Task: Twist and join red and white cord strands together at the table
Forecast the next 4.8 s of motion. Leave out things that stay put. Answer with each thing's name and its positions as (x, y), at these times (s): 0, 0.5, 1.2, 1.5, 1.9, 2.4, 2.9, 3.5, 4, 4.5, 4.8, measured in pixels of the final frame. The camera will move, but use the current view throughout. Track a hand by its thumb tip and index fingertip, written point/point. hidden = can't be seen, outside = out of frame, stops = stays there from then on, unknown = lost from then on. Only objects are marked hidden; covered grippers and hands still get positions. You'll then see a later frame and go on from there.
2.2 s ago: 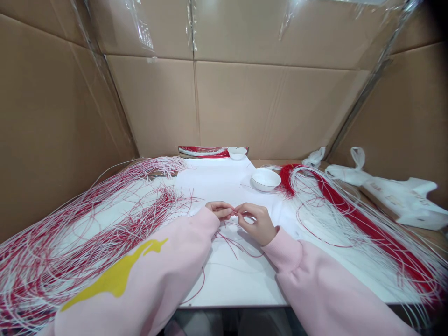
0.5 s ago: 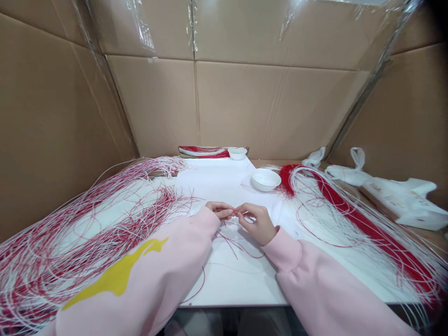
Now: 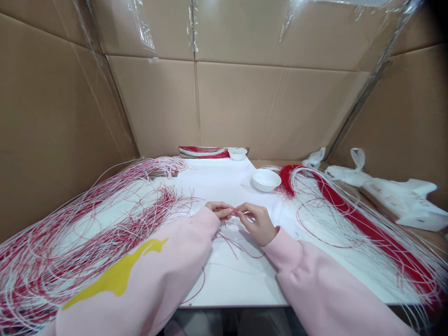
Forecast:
right hand: (239, 213)/(236, 218) (239, 214)/(234, 218) (242, 217)/(238, 220) (241, 218)/(239, 222) (241, 220)/(240, 224) (241, 221)/(239, 224) (240, 219)/(236, 221) (237, 216)/(233, 220) stops

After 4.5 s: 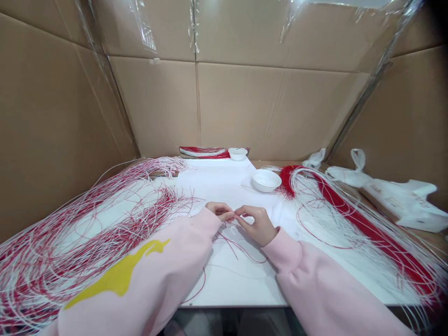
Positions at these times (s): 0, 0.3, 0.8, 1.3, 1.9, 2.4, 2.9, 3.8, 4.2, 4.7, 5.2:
red and white cord strands: (228, 237) (228, 237) (229, 238) (227, 240) (231, 245) (236, 245) (232, 237) stops
left hand: (237, 214)/(233, 216) (237, 215)/(232, 216) (234, 211)/(230, 212) (232, 214)/(230, 215) (233, 223)/(224, 224) (230, 221)/(228, 226) (236, 213)/(235, 218) (239, 222)/(239, 225) (240, 223)/(238, 227) (239, 227)/(238, 233) (239, 227)/(238, 231)
right hand: (236, 217)/(233, 219) (235, 218)/(232, 217) (241, 217)/(238, 216) (237, 213)/(236, 217) (245, 208)/(245, 211) (245, 210)/(246, 214) (243, 218)/(248, 221) (244, 226)/(246, 228) (245, 229)/(246, 230) stops

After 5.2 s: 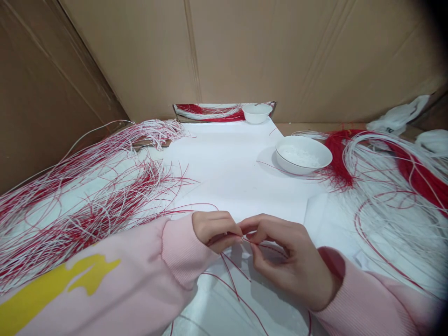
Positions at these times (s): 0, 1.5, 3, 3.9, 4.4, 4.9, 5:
left hand: (243, 238)/(243, 242) (244, 239)/(241, 241) (235, 235)/(236, 242) (238, 229)/(238, 234) (228, 222)/(236, 212) (236, 223)/(230, 223) (235, 222)/(230, 222)
right hand: (256, 249)/(254, 256) (256, 248)/(253, 255) (254, 245)/(254, 247) (252, 214)/(247, 220) (254, 229)/(250, 236) (255, 222)/(255, 231) (255, 223)/(256, 232)

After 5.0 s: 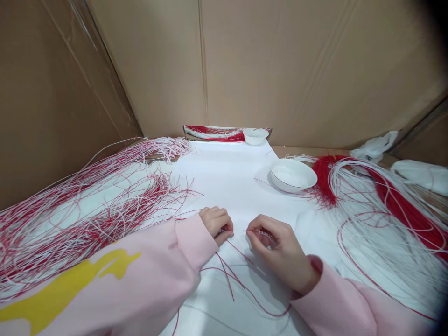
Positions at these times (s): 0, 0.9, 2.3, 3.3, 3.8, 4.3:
left hand: (234, 233)/(229, 233) (245, 242)/(239, 237) (243, 245)/(242, 240) stops
right hand: (251, 233)/(252, 241) (249, 244)/(248, 253) (248, 249)/(244, 254) stops

